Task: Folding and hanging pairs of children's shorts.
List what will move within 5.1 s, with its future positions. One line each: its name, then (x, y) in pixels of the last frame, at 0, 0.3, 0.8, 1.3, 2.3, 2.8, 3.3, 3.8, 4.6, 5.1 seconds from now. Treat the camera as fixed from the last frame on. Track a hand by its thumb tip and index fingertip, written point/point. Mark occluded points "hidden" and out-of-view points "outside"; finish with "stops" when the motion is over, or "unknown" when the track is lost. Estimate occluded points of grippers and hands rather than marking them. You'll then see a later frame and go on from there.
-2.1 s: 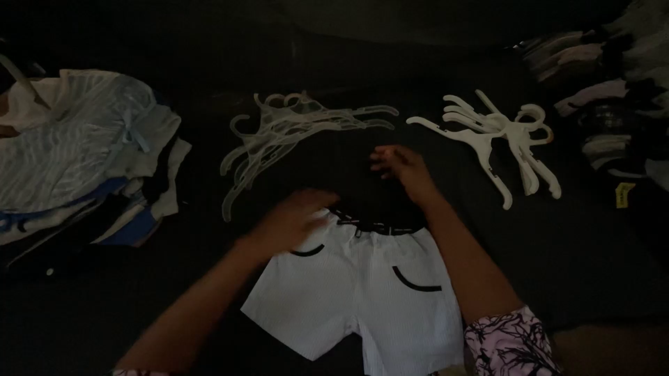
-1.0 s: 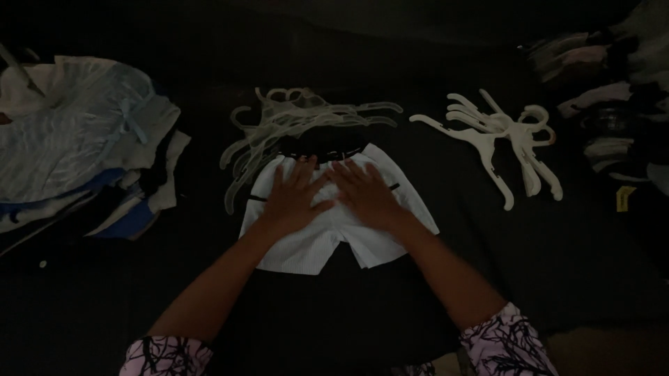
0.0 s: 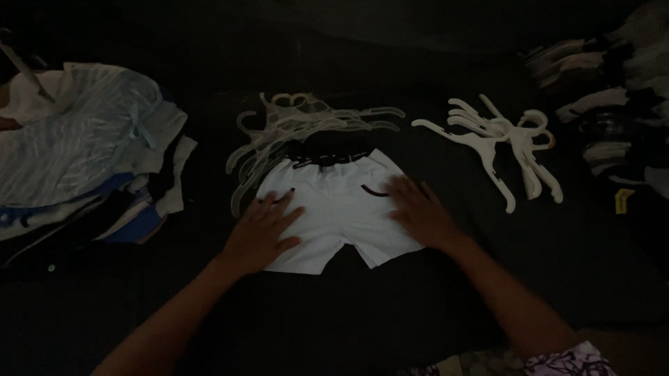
light blue children's shorts with dark waistband: (339, 207) (341, 205) (342, 209) (337, 209) (338, 209) (359, 201) (332, 209) (326, 213) (334, 212) (337, 210)
left hand: (299, 240)/(303, 209) (331, 224)/(320, 186) (327, 217)/(326, 189) (344, 245)/(333, 195) (344, 246)/(332, 194) (317, 200)/(322, 183) (307, 192)/(305, 172) (296, 207)/(300, 182) (316, 216)/(320, 189) (340, 238)/(324, 191)
right hand: (387, 216)/(386, 187) (366, 203)/(370, 172) (365, 185)/(367, 163) (333, 219)/(330, 188) (389, 183)/(405, 180) (418, 172)/(417, 148) (335, 231)/(320, 208) (335, 232)/(332, 196) (340, 229)/(339, 188) (329, 207)/(326, 180)

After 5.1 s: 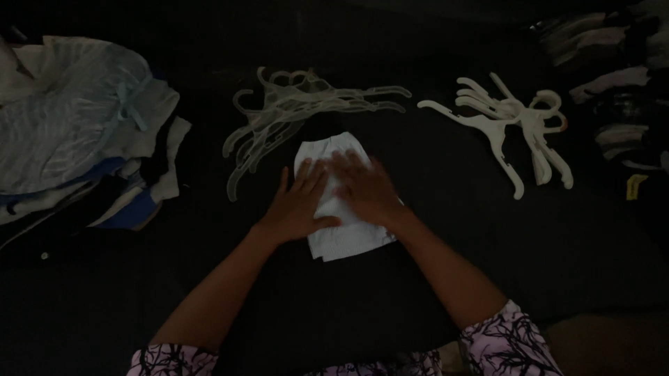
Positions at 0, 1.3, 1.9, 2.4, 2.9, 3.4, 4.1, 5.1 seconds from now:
light blue children's shorts with dark waistband: (341, 193) (328, 213) (336, 213) (344, 203) (345, 205) (345, 201) (345, 201) (330, 194)
left hand: (344, 221)/(328, 173) (337, 186)/(319, 161) (316, 173)/(321, 168) (326, 196)/(308, 153) (334, 244)/(328, 180) (319, 250)/(321, 185) (330, 222)/(325, 181) (291, 160)/(285, 150)
right hand: (333, 189)/(330, 161) (340, 202)/(331, 193) (369, 181)/(354, 169) (376, 173)/(395, 136) (341, 186)/(346, 157) (312, 235)/(315, 192) (365, 174)/(384, 162) (338, 205)/(339, 173)

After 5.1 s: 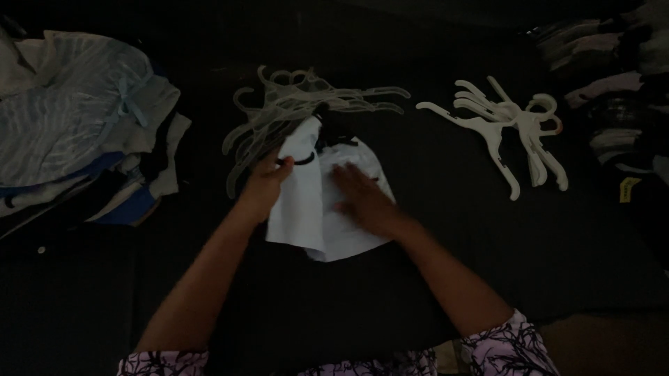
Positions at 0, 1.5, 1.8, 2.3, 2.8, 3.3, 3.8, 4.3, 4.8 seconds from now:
light blue children's shorts with dark waistband: (326, 193) (353, 188) (353, 188) (340, 227) stops
left hand: (287, 159)/(282, 148) (337, 236)/(338, 188) (332, 240)/(333, 190) (329, 217)/(327, 206) (319, 192)/(324, 188) (313, 178)/(321, 161) (328, 176)/(324, 167) (317, 186)/(309, 183) (310, 206)/(317, 196)
right hand: (334, 204)/(335, 172) (344, 197)/(344, 162) (360, 183)/(365, 157) (350, 182)/(362, 174) (360, 176)/(356, 166) (401, 139)/(401, 130) (395, 144)/(406, 132) (377, 154)/(385, 134) (374, 155)/(379, 140)

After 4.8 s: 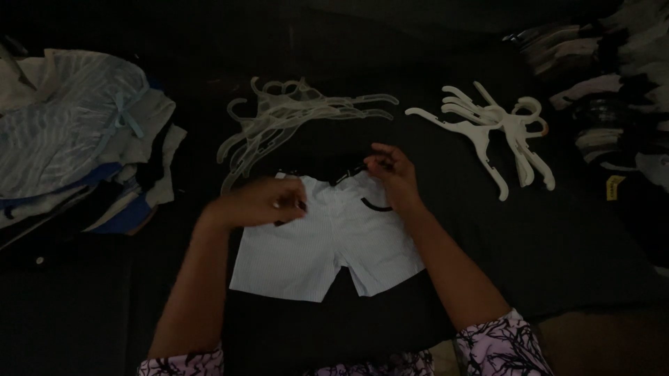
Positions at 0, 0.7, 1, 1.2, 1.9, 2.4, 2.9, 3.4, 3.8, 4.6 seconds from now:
left hand: (306, 211)/(314, 202) (296, 182)/(299, 181) (293, 178)/(297, 169) (294, 175)/(296, 168) (305, 178)/(305, 177) (306, 173)/(304, 173) (303, 174)/(305, 172) (305, 175)/(307, 171) (305, 174)/(306, 173) (336, 193)/(336, 190)
right hand: (369, 160)/(374, 145) (386, 154)/(388, 146) (393, 162)/(388, 162) (367, 215)/(352, 217) (329, 205)/(323, 207) (321, 209)/(321, 193) (342, 191)/(335, 178) (330, 205)/(318, 200) (342, 178)/(330, 180) (363, 157)/(371, 180)

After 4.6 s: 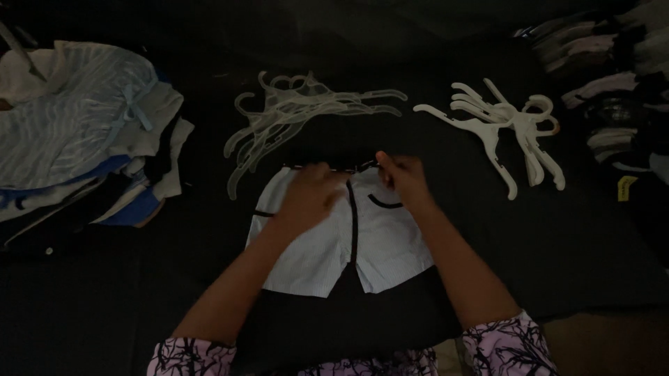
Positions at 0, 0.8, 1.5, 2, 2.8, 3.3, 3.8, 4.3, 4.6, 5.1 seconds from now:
left hand: (344, 188)/(345, 185) (337, 188)/(341, 173) (319, 178)/(321, 167) (330, 180)/(326, 173) (334, 184)/(329, 171) (330, 175)/(327, 179) (340, 187)/(329, 185) (333, 182)/(328, 182) stops
right hand: (372, 153)/(379, 176) (376, 157)/(370, 158) (396, 170)/(402, 160) (354, 185)/(355, 175) (350, 184)/(347, 174) (344, 196)/(346, 187) (346, 193)/(347, 178) (346, 185)/(341, 176) (341, 180)/(333, 173) (343, 179)/(334, 172)

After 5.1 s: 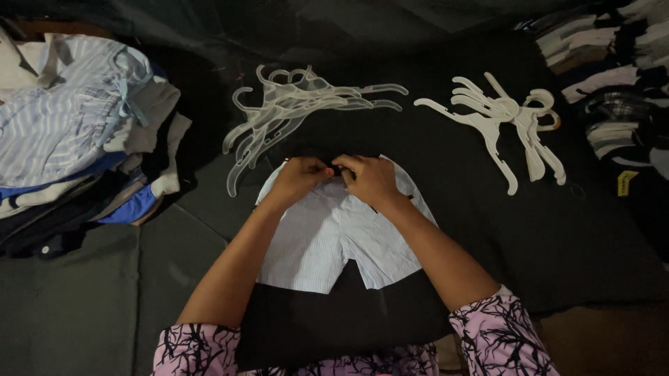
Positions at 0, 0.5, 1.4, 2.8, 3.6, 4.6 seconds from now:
left hand: (338, 171)/(332, 171) (336, 170)/(331, 171) (331, 172)/(327, 170) (327, 173)/(323, 171) (303, 176)/(305, 168) (301, 171)/(302, 170)
right hand: (345, 169)/(336, 162) (343, 170)/(330, 161) (337, 166)/(326, 163) (336, 156)/(337, 149) (375, 145)/(373, 132) (356, 156)/(357, 153)

